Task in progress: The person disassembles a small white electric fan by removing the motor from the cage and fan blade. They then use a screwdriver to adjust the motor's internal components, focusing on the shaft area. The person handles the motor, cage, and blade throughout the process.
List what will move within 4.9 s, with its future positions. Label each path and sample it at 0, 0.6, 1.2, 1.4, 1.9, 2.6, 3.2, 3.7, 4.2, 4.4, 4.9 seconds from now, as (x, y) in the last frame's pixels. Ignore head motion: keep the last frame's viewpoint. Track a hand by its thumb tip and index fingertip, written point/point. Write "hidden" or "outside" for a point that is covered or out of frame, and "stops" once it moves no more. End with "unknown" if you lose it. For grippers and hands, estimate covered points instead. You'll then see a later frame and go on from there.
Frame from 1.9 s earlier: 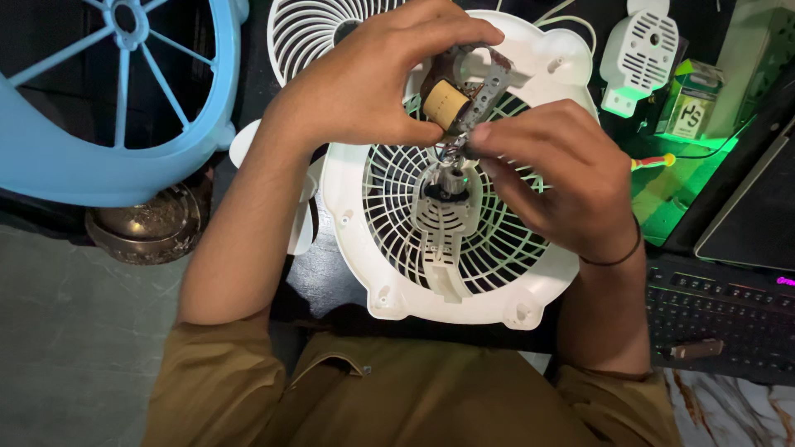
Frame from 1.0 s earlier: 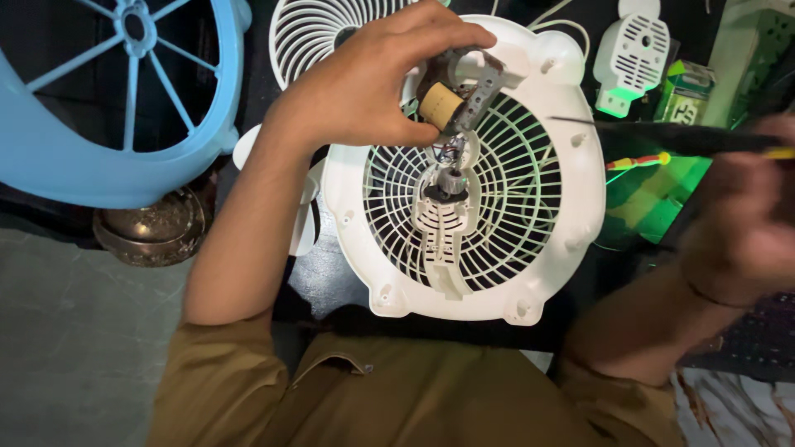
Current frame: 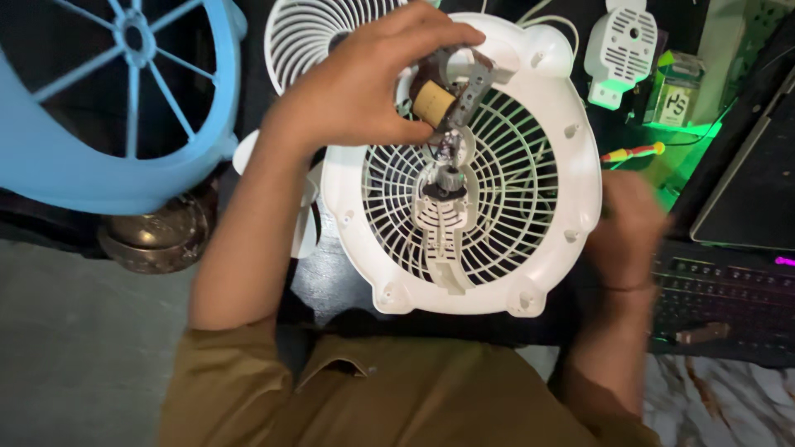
metal rotor with shaft: (448, 178) (449, 181) (541, 129) (671, 48) hidden hidden hidden hidden hidden hidden hidden
black motor bearing bracket: (443, 194) (443, 194) (443, 194) (443, 194) (443, 194) (443, 194) (439, 186) (523, 132) hidden hidden hidden
left hand: (428, 134)/(478, 39) (419, 137)/(476, 47) (418, 135)/(476, 42) (420, 128)/(480, 39) (422, 130)/(482, 42) (421, 125)/(481, 41) (417, 130)/(482, 45) (414, 132)/(480, 47) (410, 128)/(475, 46) stops
right hand: (583, 181)/(590, 178) (454, 157)/(462, 139) (588, 121)/(602, 103) (742, 51)/(753, 45) (579, 31)/(585, 22) (592, 45)/(603, 28) (444, 200)/(468, 186) (507, 159)/(512, 129) (570, 77)/(572, 65) (545, 86)/(543, 64) (540, 87)/(542, 72)

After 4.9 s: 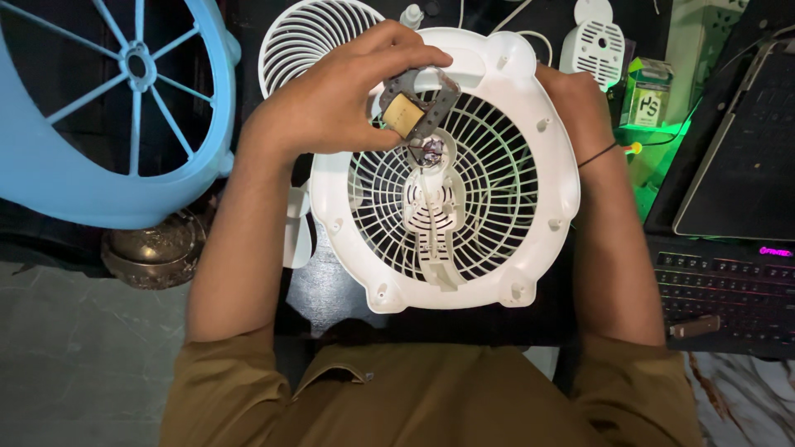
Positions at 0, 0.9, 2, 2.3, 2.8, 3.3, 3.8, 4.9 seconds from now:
motor stator with yellow coil: (417, 104) (416, 107) (417, 105) (416, 103) (414, 104) (420, 135) stops
left hand: (395, 136)/(450, 62) (400, 142)/(443, 60) (398, 141)/(442, 57) (396, 138)/(443, 58) (398, 140)/(438, 55) (398, 172)/(446, 97) (401, 167)/(442, 89) (398, 168)/(439, 93)
right hand: (523, 94)/(524, 80) (426, 171)/(420, 133) (416, 168)/(425, 139) (430, 170)/(441, 145) (454, 160)/(446, 132) (452, 143)/(452, 134) (440, 156)/(445, 131) (428, 176)/(427, 135)

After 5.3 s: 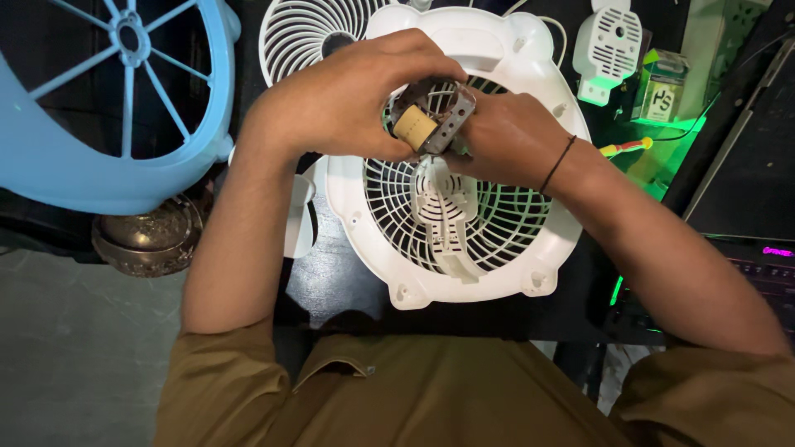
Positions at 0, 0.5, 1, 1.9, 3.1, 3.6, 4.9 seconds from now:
motor stator with yellow coil: (431, 117) (430, 117) (431, 119) (442, 136) (435, 322) (406, 326) (409, 242)
white fan cage housing: (456, 165) (456, 165) (456, 165) (456, 165) (456, 165) (456, 165) (491, 125)
left hand: (409, 153)/(458, 74) (406, 153)/(452, 74) (400, 156)/(451, 72) (413, 180)/(466, 83) (424, 342)/(451, 290) (382, 349)/(423, 290) (408, 231)/(416, 210)
right hand: (436, 161)/(430, 114) (433, 161)/(429, 114) (473, 165)/(469, 120) (522, 197)/(526, 155) (469, 284)/(497, 257) (447, 292)/(476, 272) (425, 206)/(452, 182)

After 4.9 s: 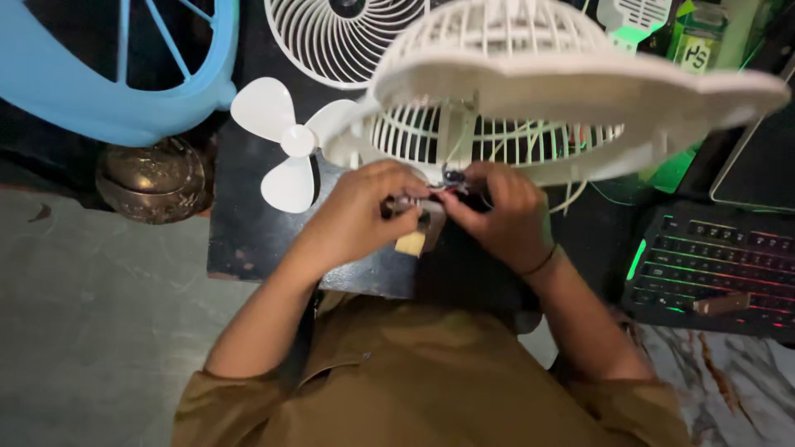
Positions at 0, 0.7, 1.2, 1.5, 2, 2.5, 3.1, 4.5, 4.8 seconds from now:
motor stator with yellow coil: (417, 225) (416, 223) (414, 219) (411, 216) (414, 215) (416, 202) stops
white fan cage housing: (509, 99) (510, 99) (506, 95) (500, 87) (500, 87) (513, 70) (512, 66) (556, 42) (527, 57)
left hand: (416, 214)/(424, 192) (414, 208)/(417, 192) (407, 205)/(408, 193) (406, 200)/(407, 184) (421, 201)/(408, 183) (486, 131)/(486, 90) (488, 134)/(491, 87) (349, 90)/outside (350, 40)/(397, 20)
right hand: (435, 187)/(465, 162) (440, 201)/(479, 197) (442, 208)/(476, 192) (447, 209)/(474, 190) (458, 192)/(483, 165) (493, 104)/(513, 66) (499, 110)/(507, 66) (686, 133)/(782, 87) (674, 112)/(669, 88)

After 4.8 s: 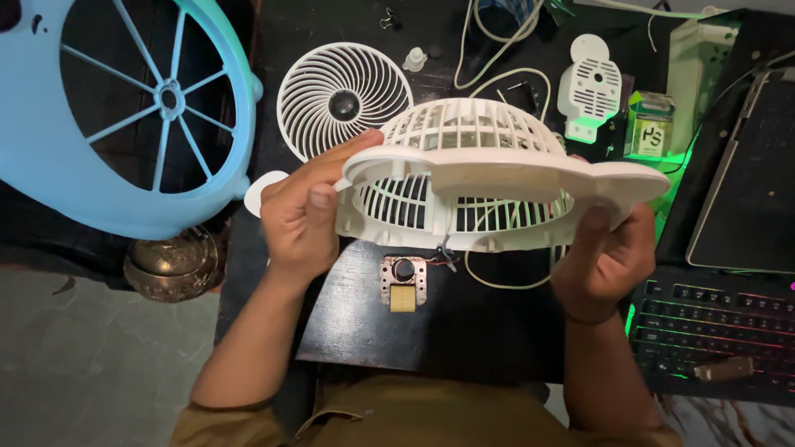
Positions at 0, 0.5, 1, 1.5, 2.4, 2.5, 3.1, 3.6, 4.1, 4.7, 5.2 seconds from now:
motor stator with yellow coil: (402, 282) (402, 282) (402, 282) (402, 282) (402, 282) (402, 282) (396, 293) (396, 300) (409, 289) (437, 263) (424, 240)
left hand: (327, 185)/(367, 159) (334, 200)/(365, 174) (333, 199)/(360, 182) (310, 207)/(295, 161) (383, 333)/(373, 254) (380, 325)/(374, 255) (377, 323)/(381, 267) (377, 301)/(384, 269) (387, 294)/(396, 259) (410, 257)/(428, 236) (396, 221)/(430, 224)
right hand: (597, 213)/(595, 191) (593, 210)/(591, 189) (592, 210)/(588, 191) (594, 242)/(663, 201) (408, 329)/(418, 252) (408, 327)/(415, 254) (419, 319)/(413, 267) (416, 325)/(413, 276) (436, 300)/(435, 255) (473, 267)/(474, 230) (526, 264)/(523, 249)

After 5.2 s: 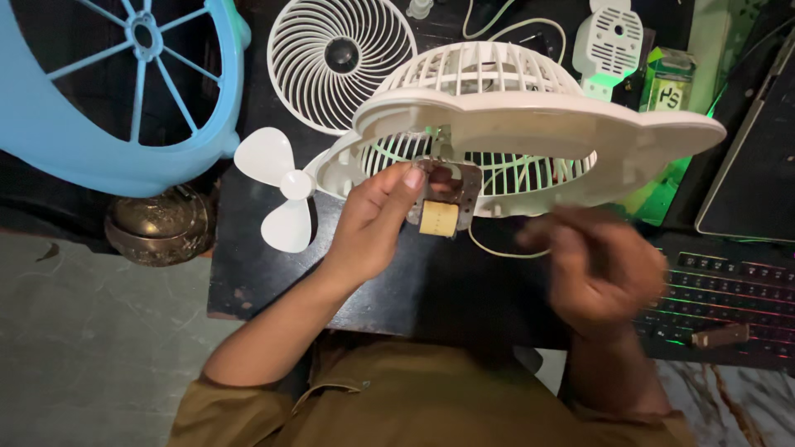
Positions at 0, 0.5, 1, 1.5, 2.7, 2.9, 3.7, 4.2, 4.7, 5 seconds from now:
motor stator with yellow coil: (443, 197) (459, 195) (452, 211) (438, 213) (424, 215) (421, 214) (421, 213) (428, 217) stops
metal rotor with shaft: hidden hidden hidden hidden hidden hidden hidden (506, 246) (443, 217) (438, 215)
left hand: (414, 175)/(451, 180) (429, 180)/(462, 184) (403, 154)/(481, 171) (390, 163)/(469, 177) (379, 163)/(455, 186) (377, 160)/(453, 183) (376, 160)/(454, 181) (385, 166)/(456, 188) (394, 167)/(462, 192) (396, 172)/(463, 193)
right hand: (560, 224)/(559, 208) (481, 204)/(479, 191) (481, 220)/(472, 210) (462, 222)/(452, 209) (538, 79)/(540, 50) (527, 81)/(533, 57) (757, 68)/(747, 45) (503, 261)/(538, 214) (444, 229)/(450, 201) (441, 233)/(446, 200)

